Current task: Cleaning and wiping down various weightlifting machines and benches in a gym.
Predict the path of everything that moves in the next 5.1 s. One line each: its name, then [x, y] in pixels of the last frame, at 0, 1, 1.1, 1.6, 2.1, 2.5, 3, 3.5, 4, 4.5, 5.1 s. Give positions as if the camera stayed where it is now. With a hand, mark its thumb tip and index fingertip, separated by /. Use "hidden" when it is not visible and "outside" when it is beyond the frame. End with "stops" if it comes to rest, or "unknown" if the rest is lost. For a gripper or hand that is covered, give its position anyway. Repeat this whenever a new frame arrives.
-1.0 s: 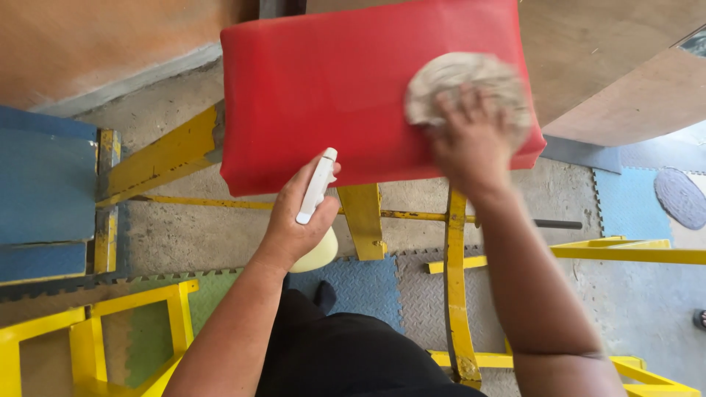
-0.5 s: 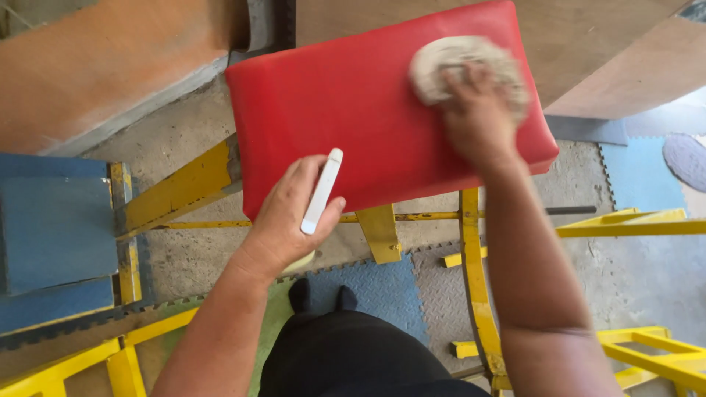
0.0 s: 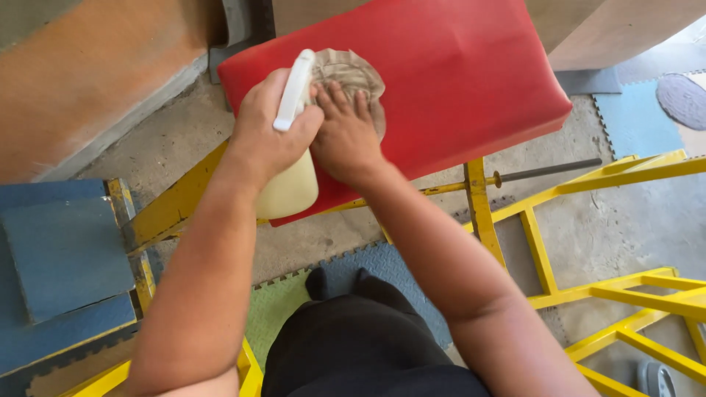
pale yellow spray bottle with white trigger: [289, 149] [276, 136] [265, 130] [264, 147] [279, 153] [287, 155] [347, 171] [378, 194] [387, 203] [374, 205] [365, 220]
beige cleaning cloth: [344, 90] [435, 50] [355, 70] [454, 18] [354, 60] [476, 41] [368, 117] [469, 91] [446, 24] [462, 18] [445, 36]
left hand: [311, 107]/[303, 82] [313, 110]/[311, 89] [298, 100]/[293, 79] [300, 121]/[297, 100] [310, 128]/[312, 107] [321, 134]/[325, 109] [390, 149]/[394, 129] [419, 171]/[419, 148] [430, 178]/[425, 152] [409, 179]/[404, 151] [399, 201]/[396, 174]
right hand: [319, 119]/[315, 87] [389, 71]/[399, 32] [321, 99]/[323, 61] [414, 21]/[423, 20] [328, 97]/[327, 65] [458, 75]/[449, 43] [361, 158]/[360, 125] [445, 132]/[446, 97] [442, 62]/[440, 27] [461, 34]/[452, 25] [418, 68]/[420, 32]

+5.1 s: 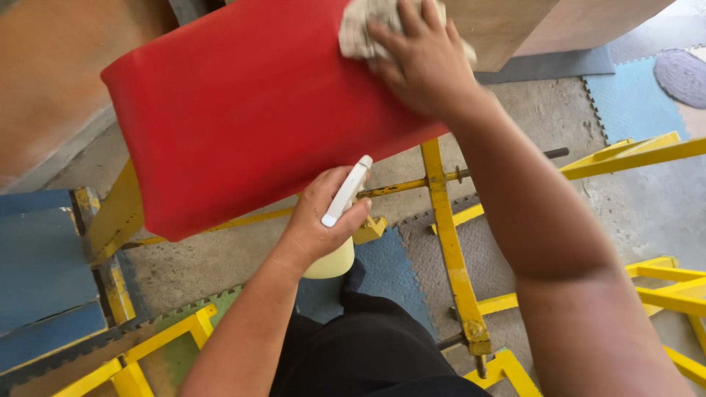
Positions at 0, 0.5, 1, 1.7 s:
pale yellow spray bottle with white trigger: [334, 228] [282, 239] [278, 231] [283, 235]
beige cleaning cloth: [397, 31] [268, 70] [362, 41] hidden
left hand: [366, 206]/[362, 178] [305, 207]/[296, 182] [296, 200]/[285, 175] [304, 205]/[294, 179]
right hand: [374, 67]/[372, 30] [263, 96]/[250, 62] [339, 43]/[347, 47] unknown

